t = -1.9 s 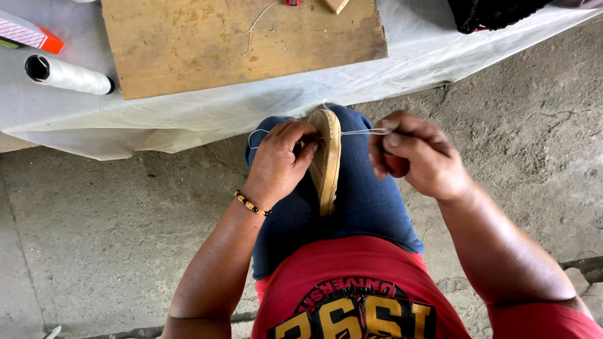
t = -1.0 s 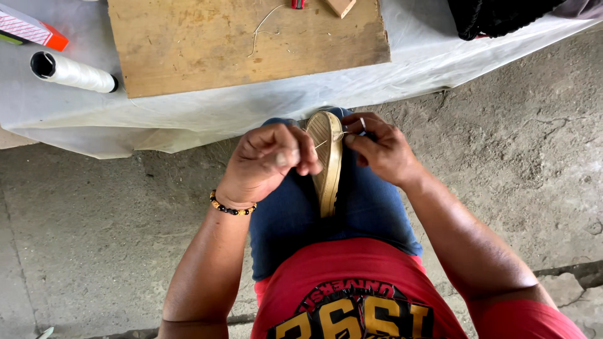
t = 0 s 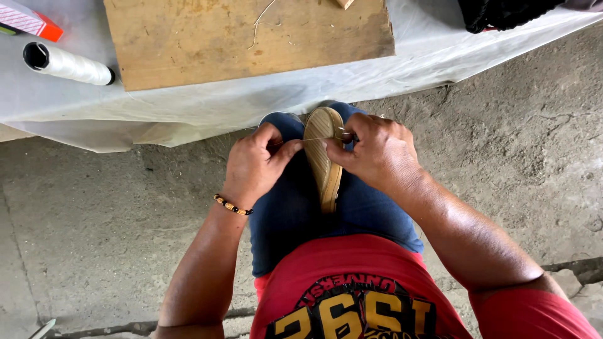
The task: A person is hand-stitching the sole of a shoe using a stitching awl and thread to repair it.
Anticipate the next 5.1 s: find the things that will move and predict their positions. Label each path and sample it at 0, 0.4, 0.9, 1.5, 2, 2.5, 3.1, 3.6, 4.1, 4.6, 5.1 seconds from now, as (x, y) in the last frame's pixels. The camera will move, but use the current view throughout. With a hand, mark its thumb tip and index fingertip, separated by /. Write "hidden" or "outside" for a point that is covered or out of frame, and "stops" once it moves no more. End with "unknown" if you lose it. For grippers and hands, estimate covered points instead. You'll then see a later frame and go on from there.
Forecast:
red-handled stitching awl: (350, 138) (401, 114) (374, 157) (373, 156) (370, 154) (366, 149) (363, 147) (368, 143) (366, 143) (361, 144) (357, 142)
white stitching thread: (315, 140) (311, 138) (356, 130) (356, 130) (356, 130) (356, 130) (356, 130) (356, 130) (331, 136) (325, 146) (329, 137)
left hand: (300, 145)/(278, 146) (275, 129)/(256, 120) (330, 151)/(324, 96) (330, 150)/(324, 98) (334, 148)/(325, 98) (338, 147)/(326, 97) (338, 150)/(328, 97) (332, 148)/(318, 99) (327, 137)/(326, 132) (322, 161)/(322, 159) (318, 142)/(320, 124)
right hand: (327, 136)/(351, 138) (374, 120)/(377, 116) (357, 157)/(349, 135) (355, 153)/(344, 139) (358, 148)/(344, 139) (355, 147)/(352, 145) (349, 152)/(349, 144) (355, 148)/(353, 135) (354, 147)/(356, 136) (349, 147)/(356, 139) (351, 142)/(355, 141)

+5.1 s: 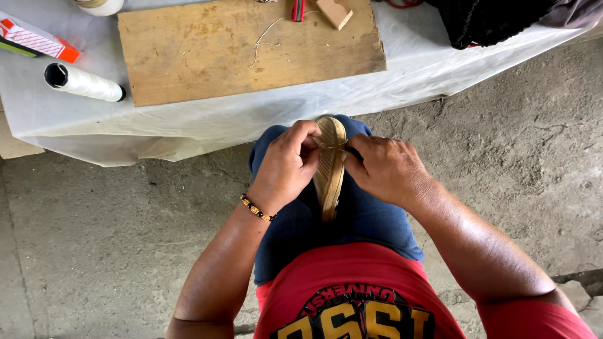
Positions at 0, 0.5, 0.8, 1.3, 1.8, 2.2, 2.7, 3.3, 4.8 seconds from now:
red-handled stitching awl: (353, 151) (354, 150) (357, 149) (371, 151) (362, 153) (399, 161) (350, 154) (362, 153) (368, 156)
white stitching thread: (327, 147) (332, 148) (334, 145) (353, 142) (335, 145) (365, 143) (343, 137) (302, 145) (342, 147)
left hand: (317, 152)/(317, 134) (325, 157)/(328, 141) (326, 155)/(328, 140) (333, 151)/(331, 133) (343, 165)/(335, 125) (340, 164)/(341, 125) (322, 146)/(325, 123) (257, 133)/(259, 122) (302, 160)/(323, 140)
right hand: (347, 151)/(352, 150) (343, 151)/(351, 149) (341, 151)/(356, 150) (344, 154)/(374, 153) (348, 154)/(347, 148) (399, 144)/(396, 141) (318, 168)/(341, 150) (338, 164)/(351, 129) (358, 157)/(353, 143)

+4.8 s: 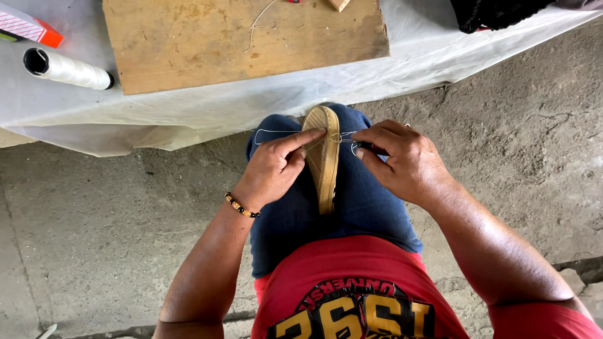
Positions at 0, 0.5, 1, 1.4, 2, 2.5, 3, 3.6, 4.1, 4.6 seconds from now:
red-handled stitching awl: (369, 148) (377, 159) (436, 144) (365, 135) (351, 139) (345, 142) (403, 127) (369, 160) (367, 162) (363, 153)
white stitching thread: (343, 137) (350, 137) (364, 129) (340, 135) (331, 141) (313, 143) (358, 133) stops
left hand: (301, 151)/(323, 130) (301, 152)/(327, 127) (304, 150)/(296, 155) (318, 153)/(315, 148) (318, 150)/(312, 139) (302, 149)/(287, 152) (301, 129)/(285, 101) (328, 152)/(319, 96) (329, 152)/(319, 97) (335, 148)/(322, 96)
right hand: (359, 149)/(354, 134) (364, 157)/(354, 148) (432, 133)/(424, 88) (349, 139)/(343, 138) (322, 147)/(351, 140) (325, 145)/(348, 145) (388, 129)/(379, 114) (354, 159)/(342, 142) (354, 158)/(341, 143) (354, 149)/(344, 148)

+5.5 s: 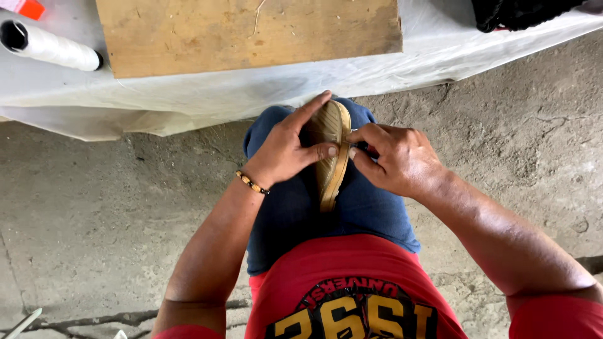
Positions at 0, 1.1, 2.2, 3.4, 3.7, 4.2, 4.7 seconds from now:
white stitching thread: (356, 130) (333, 142) (322, 152) (358, 137) (345, 145) (353, 135) (296, 129)
left hand: (343, 152)/(331, 91) (329, 137)/(329, 132) (318, 169)/(316, 169) (337, 154)/(335, 119) (350, 168)/(354, 106) (336, 151)/(340, 108) (249, 114)/(252, 95)
right hand: (353, 150)/(350, 140) (353, 152)/(354, 141) (355, 149)/(359, 142) (344, 157)/(372, 149) (351, 154)/(348, 151) (343, 158)/(356, 140) (337, 157)/(352, 144)

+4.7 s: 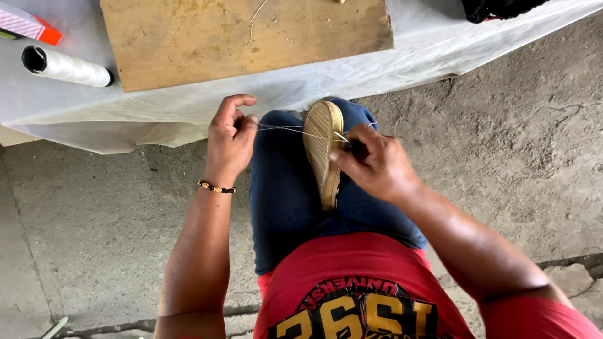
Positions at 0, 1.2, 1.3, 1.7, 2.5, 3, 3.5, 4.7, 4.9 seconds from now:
red-handled stitching awl: (356, 147) (424, 149) (388, 135) (363, 136) (354, 138) (344, 142) (404, 122) (368, 157) (363, 156)
white stitching thread: (294, 130) (307, 140) (301, 140) (314, 140) (333, 138) (313, 138) (325, 143) (355, 131) (355, 131)
left hand: (249, 119)/(251, 101) (273, 131)/(253, 149) (277, 131)/(264, 152) (314, 151)/(312, 134) (318, 149)/(313, 137) (297, 140)/(278, 141) (273, 127)/(250, 111) (334, 153)/(320, 94) (335, 152)/(320, 95)
right hand: (335, 154)/(349, 141) (422, 130)/(420, 113) (377, 133)/(368, 128) (349, 135)/(342, 131) (327, 145)/(352, 132) (328, 140)/(347, 141) (385, 127)/(382, 114) (357, 154)/(344, 144) (354, 152)/(344, 147)

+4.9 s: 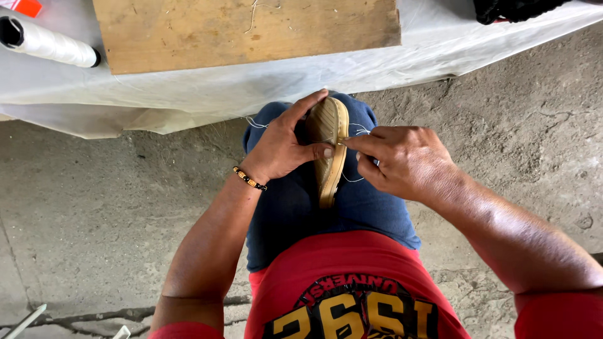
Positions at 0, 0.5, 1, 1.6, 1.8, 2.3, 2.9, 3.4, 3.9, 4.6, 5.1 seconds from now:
red-handled stitching awl: (367, 155) (364, 153) (365, 149) (367, 146) (364, 145) (360, 143) (367, 150) (395, 166) (354, 150) (375, 150) (426, 166)
white stitching thread: (359, 130) (359, 130) (359, 130) (326, 140) (331, 144) (341, 142) (331, 143) (364, 144) (303, 129) (306, 135) (316, 138)
left hand: (338, 150)/(326, 89) (343, 151)/(329, 86) (344, 152)/(329, 86) (316, 148)/(313, 143) (324, 154)/(326, 154) (329, 149)/(337, 132) (346, 163)/(346, 105) (346, 166)/(351, 107) (273, 121)/(280, 94) (261, 117)/(264, 101) (263, 115)/(263, 115)
right hand: (358, 151)/(348, 145) (356, 149)/(348, 143) (352, 149)/(351, 142) (356, 151)/(359, 138) (354, 147)/(360, 141) (348, 146)/(359, 139) (347, 155)/(366, 147) (390, 151)/(384, 155) (327, 152)/(350, 141) (363, 149)/(359, 138) (435, 161)/(413, 132)

